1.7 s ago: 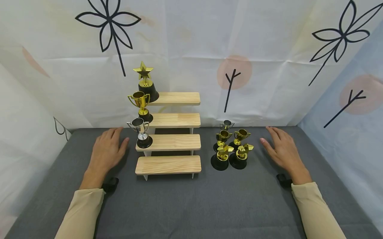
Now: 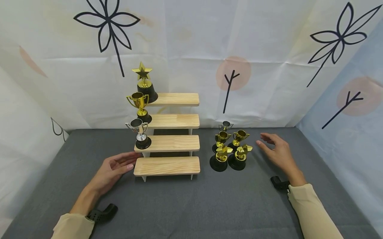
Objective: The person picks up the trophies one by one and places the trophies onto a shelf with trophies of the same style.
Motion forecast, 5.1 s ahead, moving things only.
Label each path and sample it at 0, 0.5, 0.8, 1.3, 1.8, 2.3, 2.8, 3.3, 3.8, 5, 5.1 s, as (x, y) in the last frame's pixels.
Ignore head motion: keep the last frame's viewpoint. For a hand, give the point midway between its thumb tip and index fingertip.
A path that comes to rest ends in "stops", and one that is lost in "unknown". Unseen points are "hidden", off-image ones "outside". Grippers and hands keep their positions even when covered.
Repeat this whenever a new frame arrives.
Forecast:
left hand: (133, 160) (135, 167) stops
right hand: (259, 139) (259, 139) (258, 139) (260, 138) (259, 143) (251, 151) (245, 156) (244, 157) (241, 159) stops

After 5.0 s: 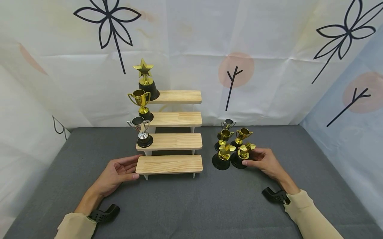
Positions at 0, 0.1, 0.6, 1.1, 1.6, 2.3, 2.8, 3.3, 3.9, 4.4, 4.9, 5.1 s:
gold star trophy with black base: (242, 156) (242, 156) (245, 154) (248, 152) (253, 145) (256, 132) (255, 119) (252, 105) (240, 92) (230, 83) (219, 75) (211, 74)
right hand: (243, 158) (243, 158) (246, 156) (248, 153) (253, 147) (257, 133) (256, 119) (251, 105) (239, 92) (229, 83) (216, 76) (209, 77)

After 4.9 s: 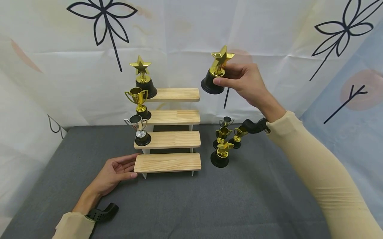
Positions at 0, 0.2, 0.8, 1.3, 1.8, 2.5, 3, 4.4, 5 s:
gold star trophy with black base: (217, 72) (209, 72) (195, 74) (188, 78) (185, 80) (182, 81) (177, 82) (167, 80) (166, 80)
right hand: (214, 74) (207, 74) (192, 75) (185, 78) (182, 81) (179, 82) (174, 83) (163, 81) (164, 81)

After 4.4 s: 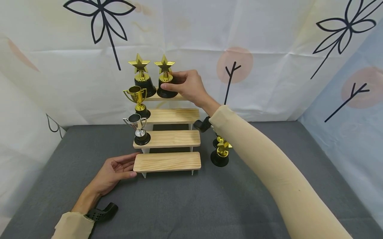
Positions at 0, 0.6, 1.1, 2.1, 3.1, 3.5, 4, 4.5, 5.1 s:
right hand: (162, 80) (164, 79) (168, 79) (186, 83) (206, 97) (212, 108) (220, 118) (226, 127) (232, 135)

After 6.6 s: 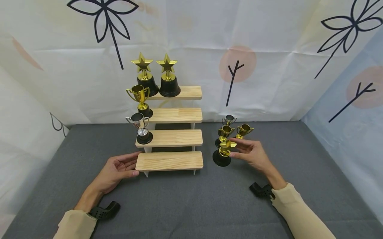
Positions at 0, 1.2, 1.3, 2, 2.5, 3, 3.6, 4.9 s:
gold star trophy with black base: (224, 153) (224, 153) (224, 153) (224, 153) (224, 153) (224, 154) (224, 154) (231, 145)
right hand: (230, 148) (223, 155) (223, 155) (222, 157) (222, 157) (223, 156) (223, 157) (229, 148)

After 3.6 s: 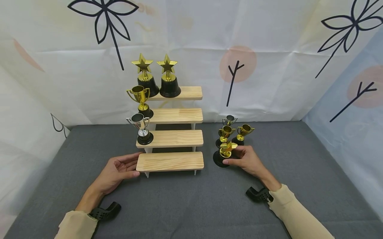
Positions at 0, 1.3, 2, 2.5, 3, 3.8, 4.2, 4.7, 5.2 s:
gold star trophy with black base: (225, 154) (231, 145) (235, 142) (235, 136) (234, 125) (217, 96) (209, 84) (203, 78) (198, 76)
right hand: (223, 157) (230, 148) (233, 143) (232, 137) (231, 125) (214, 98) (204, 88) (198, 83) (193, 79)

